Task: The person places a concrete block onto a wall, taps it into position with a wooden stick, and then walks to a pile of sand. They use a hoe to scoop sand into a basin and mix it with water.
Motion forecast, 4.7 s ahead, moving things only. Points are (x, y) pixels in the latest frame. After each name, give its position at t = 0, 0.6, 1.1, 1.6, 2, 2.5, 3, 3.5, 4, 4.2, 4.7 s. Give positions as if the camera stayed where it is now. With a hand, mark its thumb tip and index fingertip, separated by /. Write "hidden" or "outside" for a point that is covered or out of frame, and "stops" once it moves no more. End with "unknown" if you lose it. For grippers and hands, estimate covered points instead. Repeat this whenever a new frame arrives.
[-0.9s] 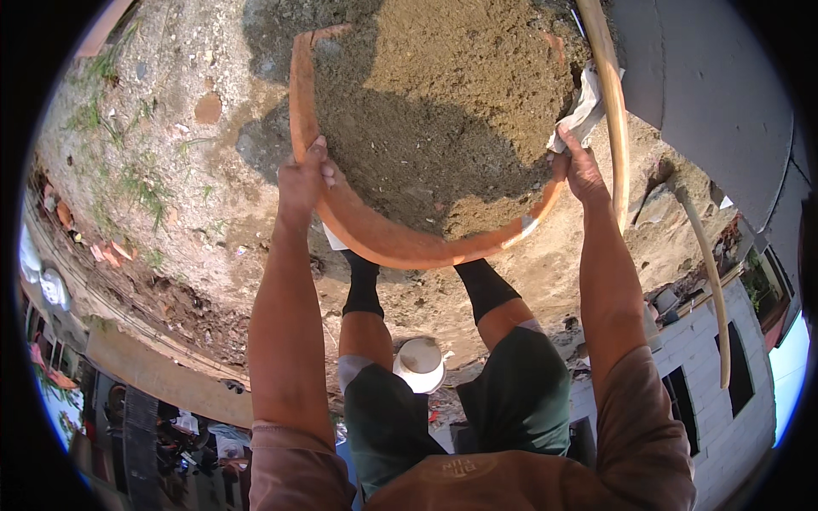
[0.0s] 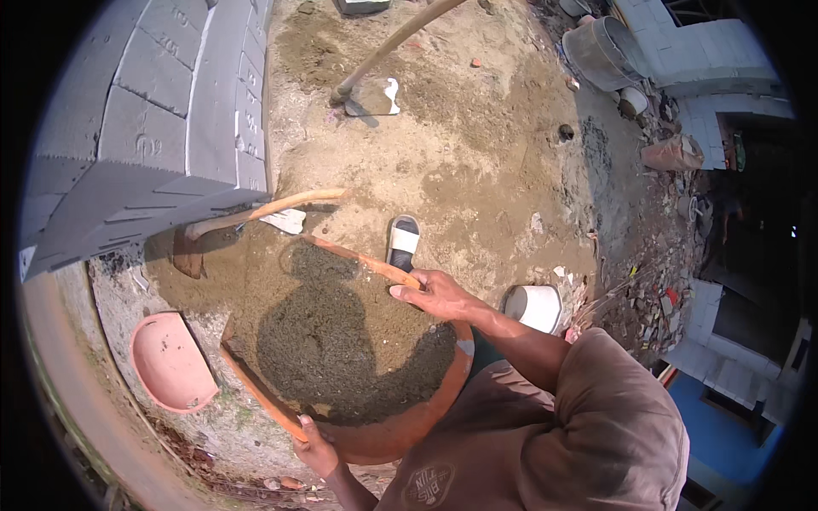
orange plastic scoop basin: (345, 347) (528, 233) (516, 275) (560, 191) (550, 109) (361, 216) (449, 346) (423, 324) (377, 145) (383, 53) outside
hoe with pale wooden handle: (386, 51) (386, 51) (386, 51) (386, 51) (386, 51) (386, 51) (386, 51) (393, 62) (413, 31) outside outside
left hand: (303, 415)/(313, 424) (597, 130)/(589, 142) (575, 174)/(567, 187) (635, 114)/(621, 116) (632, 68)/(611, 42) (442, 233)/(393, 229) (469, 393)/(475, 402) (449, 365)/(458, 375) (408, 174)/(402, 228) (405, 33)/(394, 80) outside
right hand: (394, 293)/(410, 296) (620, 242)/(609, 241) (570, 309)/(570, 313) (607, 237)/(597, 236) (587, 176)/(584, 177) (585, 204)/(582, 204) (556, 67)/(548, 64) (454, 30)/(445, 34) outside outside outside

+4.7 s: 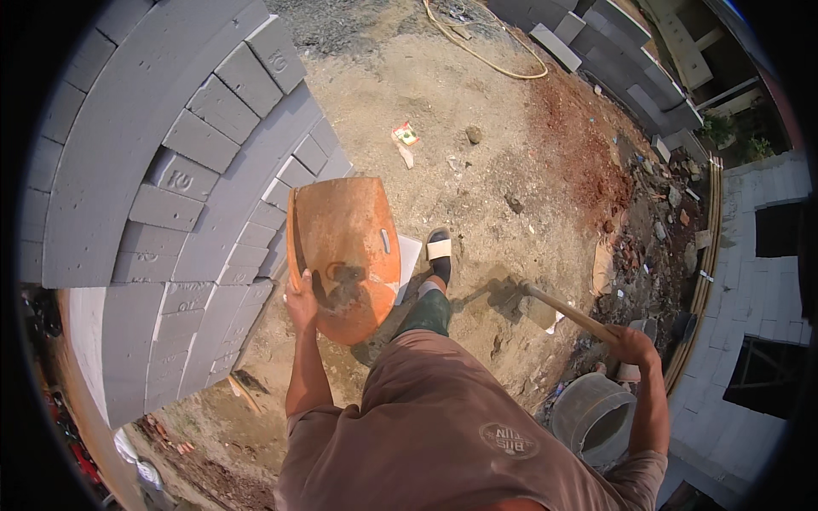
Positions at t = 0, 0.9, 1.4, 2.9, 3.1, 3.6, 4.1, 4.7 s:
orange plastic scoop basin: (345, 259) (424, 145) (424, 145) (429, 172) (421, 161) (423, 142) stops
hoe with pale wooden handle: (562, 309) (535, 88) (435, 86) (435, 145) (444, 151) (449, 86) (441, 98) (449, 79)
left hand: (307, 273)/(303, 278) (398, 282)/(392, 297) (430, 283)/(431, 295) (420, 209)/(413, 224) (420, 193)/(417, 207) (492, 96)/(490, 111) (471, 107)/(471, 124) (484, 105)/(476, 122)
right hand: (613, 349)/(608, 327) (594, 101)/(583, 92) (469, 92)/(466, 90) (424, 140)/(427, 139) (423, 144)/(427, 142) (434, 80)/(435, 81) (426, 91)/(432, 93) (437, 73)/(440, 74)

